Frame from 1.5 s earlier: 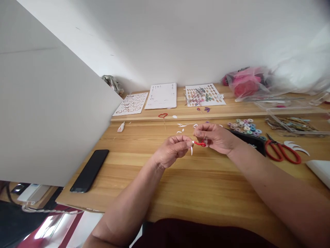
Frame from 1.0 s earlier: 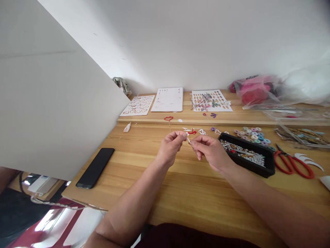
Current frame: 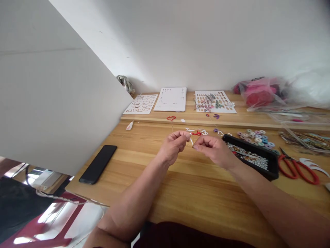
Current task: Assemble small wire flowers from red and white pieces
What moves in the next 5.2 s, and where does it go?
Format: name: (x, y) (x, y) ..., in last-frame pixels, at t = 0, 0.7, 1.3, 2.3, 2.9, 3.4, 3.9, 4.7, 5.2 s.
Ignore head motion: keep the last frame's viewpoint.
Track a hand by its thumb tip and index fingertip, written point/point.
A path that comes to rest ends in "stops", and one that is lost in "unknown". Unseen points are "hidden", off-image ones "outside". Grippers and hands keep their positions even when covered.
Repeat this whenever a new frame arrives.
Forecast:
red and white wire flower piece: (195, 134) (206, 154) (195, 139) (197, 140) (200, 143) (204, 151) (196, 140) (197, 137) (196, 136)
left hand: (191, 134)/(187, 140) (203, 150)/(198, 152) (194, 136)/(190, 140) (195, 138)/(192, 141) (197, 141)/(193, 144) (201, 149)/(197, 151) (195, 139)/(190, 142) (193, 135)/(189, 140) (191, 136)/(188, 139)
right hand: (192, 145)/(197, 150) (201, 140)/(203, 144) (197, 146)/(200, 151) (197, 152)/(200, 157) (200, 144)/(203, 145) (198, 135)/(201, 139) (198, 151)/(204, 156) (197, 147)/(201, 150) (196, 149)/(199, 152)

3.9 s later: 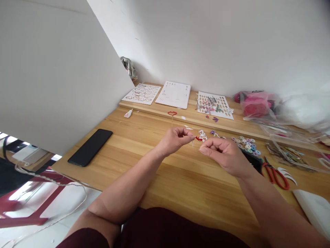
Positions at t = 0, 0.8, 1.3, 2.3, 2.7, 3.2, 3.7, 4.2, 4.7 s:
red and white wire flower piece: (198, 138) (199, 136) (199, 134) (207, 146) (205, 143) (202, 145) (201, 140) (203, 139) (201, 136)
left hand: (198, 137)/(191, 139) (197, 133)/(192, 137) (197, 134)/(192, 136) (204, 144)/(201, 145) (202, 141)/(197, 144) (203, 144)/(196, 145) (200, 139)/(195, 141) (203, 138)/(198, 140) (199, 136)/(193, 139)
right hand: (199, 148)/(203, 155) (197, 145)/(199, 149) (196, 146)/(197, 150) (201, 148)/(200, 144) (202, 150)/(202, 150) (208, 151)/(206, 152) (205, 152)/(204, 154) (201, 153)/(201, 155) (216, 146)/(222, 138)

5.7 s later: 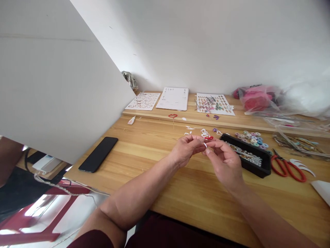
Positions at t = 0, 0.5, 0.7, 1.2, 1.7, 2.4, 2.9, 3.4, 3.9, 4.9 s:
red and white wire flower piece: (207, 141) (207, 141) (208, 142) (208, 143) (208, 144) (208, 147) (204, 144) (207, 154) (212, 151) (212, 156)
left hand: (207, 138)/(204, 143) (207, 139)/(203, 143) (208, 140)/(204, 144) (208, 140)/(204, 144) (207, 144)/(204, 145) (209, 148)/(205, 148) (203, 143)/(200, 145) (206, 152)/(202, 154) (209, 150)/(203, 151) (210, 153)/(205, 153)

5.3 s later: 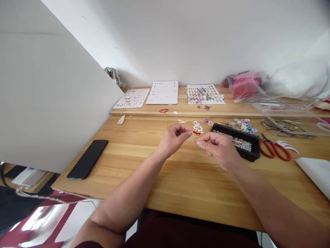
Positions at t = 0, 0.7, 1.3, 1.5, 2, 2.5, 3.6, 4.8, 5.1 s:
red and white wire flower piece: (196, 134) (204, 149) (204, 142) (198, 133) (202, 148) (205, 149) (201, 147) (198, 143) (204, 150)
left hand: (194, 132)/(191, 134) (202, 147)/(199, 146) (200, 141)/(196, 142) (197, 133)/(192, 134) (201, 145)/(198, 146) (204, 147)/(201, 147) (199, 145)/(197, 146) (196, 142)/(193, 143) (203, 148)/(199, 148)
right hand: (197, 141)/(199, 145) (201, 138)/(202, 141) (202, 140)/(204, 141) (197, 143)/(200, 145) (204, 136)/(205, 139) (201, 137)/(202, 141) stops

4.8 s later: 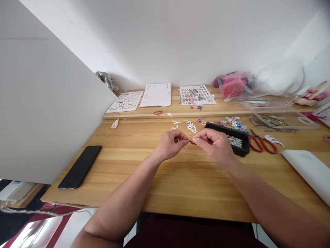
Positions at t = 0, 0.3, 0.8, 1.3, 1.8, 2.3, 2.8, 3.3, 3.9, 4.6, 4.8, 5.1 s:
red and white wire flower piece: (192, 143) (197, 149) (191, 133) (194, 143) (198, 149) (196, 137) (191, 140) (194, 143) (193, 145) (190, 137) (185, 130) (186, 130)
left hand: (190, 142)/(187, 143) (196, 147)/(192, 147) (189, 132)/(184, 134) (192, 143)/(189, 142) (196, 148)/(193, 147) (192, 136)/(188, 138) (191, 140)/(190, 141) (196, 143)/(193, 143) (195, 142)/(190, 145) (186, 137)/(183, 139) stops
right hand: (193, 139)/(194, 142) (194, 139)/(196, 141) (189, 143)/(193, 146) (197, 136)/(197, 138) (195, 137)/(197, 139) (194, 141)/(199, 143) (194, 139)/(193, 140) (194, 137)/(194, 140) (193, 139)/(193, 142) (190, 139)/(195, 132) (198, 133)/(200, 128) (193, 138)/(193, 131)

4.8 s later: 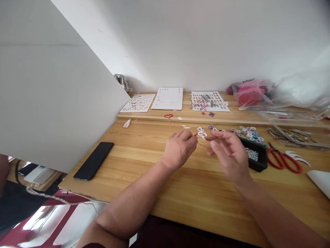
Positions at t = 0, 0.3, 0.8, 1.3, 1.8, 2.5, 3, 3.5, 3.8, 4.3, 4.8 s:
red and white wire flower piece: (197, 136) (198, 136) (203, 149) (202, 147) (202, 147) (203, 149) (203, 152) stops
left hand: (195, 140)/(193, 142) (197, 142)/(193, 144) (201, 148)/(199, 150) (200, 146)/(197, 147) (200, 147)/(199, 150) (200, 148)/(200, 150) (199, 148)/(200, 150) (200, 148)/(197, 150) (201, 149)/(198, 150) (202, 149)/(195, 148) (201, 147)/(194, 148)
right hand: (212, 141)/(214, 136) (205, 145)/(206, 137) (208, 152)/(201, 145) (205, 149)/(201, 146) (205, 147)/(203, 147) (205, 149)/(205, 150) (204, 150)/(207, 153) stops

